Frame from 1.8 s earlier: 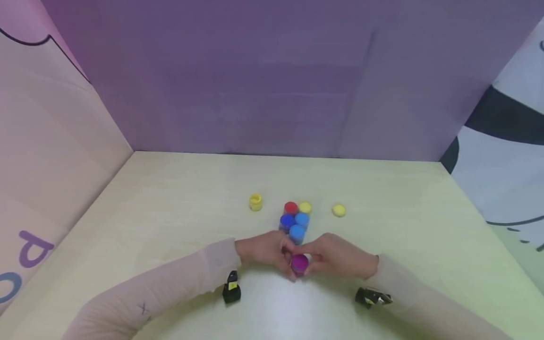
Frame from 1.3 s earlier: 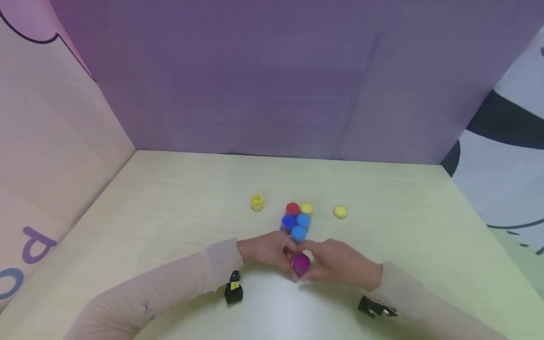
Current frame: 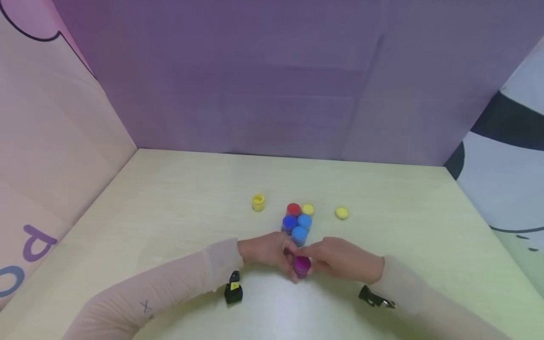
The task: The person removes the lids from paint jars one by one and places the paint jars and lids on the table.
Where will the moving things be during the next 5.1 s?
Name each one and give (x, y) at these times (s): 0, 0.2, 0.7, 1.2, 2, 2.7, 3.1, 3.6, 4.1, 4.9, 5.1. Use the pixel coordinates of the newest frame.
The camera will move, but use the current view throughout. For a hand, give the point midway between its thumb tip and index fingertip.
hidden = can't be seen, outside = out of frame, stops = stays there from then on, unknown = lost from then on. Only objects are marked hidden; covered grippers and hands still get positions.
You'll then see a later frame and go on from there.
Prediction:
magenta paint jar: (301, 270) (301, 270) (299, 266) (300, 267) (301, 271) (299, 267) (299, 268) (298, 267) (285, 255) (255, 221) (254, 218)
magenta jar lid: (302, 263) (302, 264) (301, 263) (302, 263) (301, 264) (301, 263) (301, 263) (306, 256) (322, 242) (342, 227) (344, 227)
left hand: (301, 275) (300, 276) (302, 274) (300, 273) (301, 275) (302, 273) (301, 274) (302, 273) (290, 261) (260, 226) (257, 221)
right hand: (304, 265) (304, 265) (303, 271) (301, 269) (302, 265) (302, 270) (302, 263) (307, 257) (323, 245) (342, 228) (344, 227)

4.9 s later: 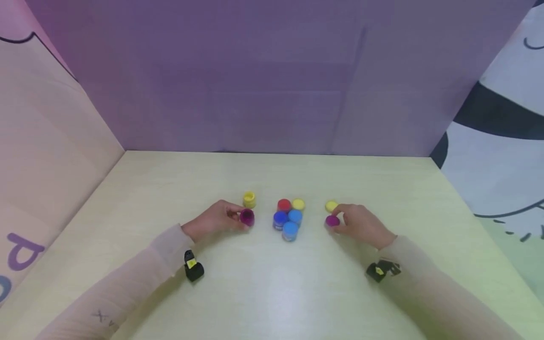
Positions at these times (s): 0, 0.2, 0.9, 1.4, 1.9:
left hand: (252, 223) (249, 219) (250, 218) (249, 218) (246, 211)

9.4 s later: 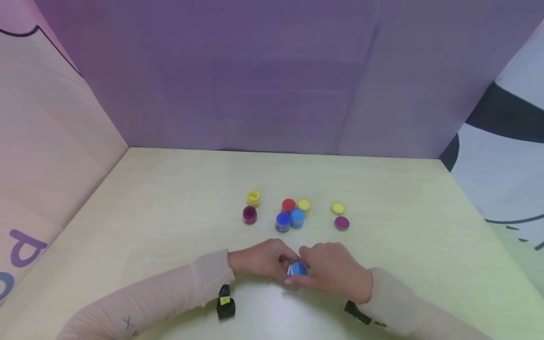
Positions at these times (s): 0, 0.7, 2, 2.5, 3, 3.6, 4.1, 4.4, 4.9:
light blue jar lid: (298, 269) (298, 272) (298, 271) (298, 270) (297, 271) (298, 270) (298, 270) (299, 268) (314, 258)
right hand: (299, 276) (300, 273) (297, 273) (296, 273) (300, 273) (297, 274) (300, 270) (301, 269) (314, 258)

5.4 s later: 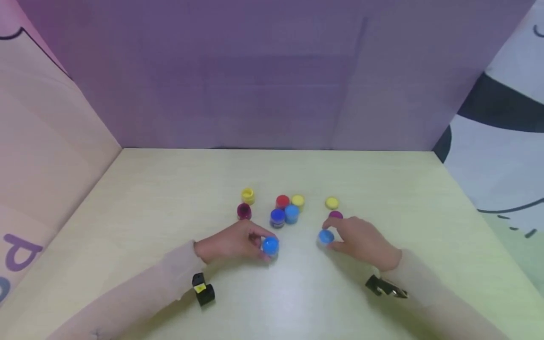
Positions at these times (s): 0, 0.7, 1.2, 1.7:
light blue paint jar: (270, 247) (242, 231) stops
light blue jar lid: (326, 237) (336, 230) stops
left hand: (276, 251) (246, 237) stops
right hand: (327, 238) (336, 230) stops

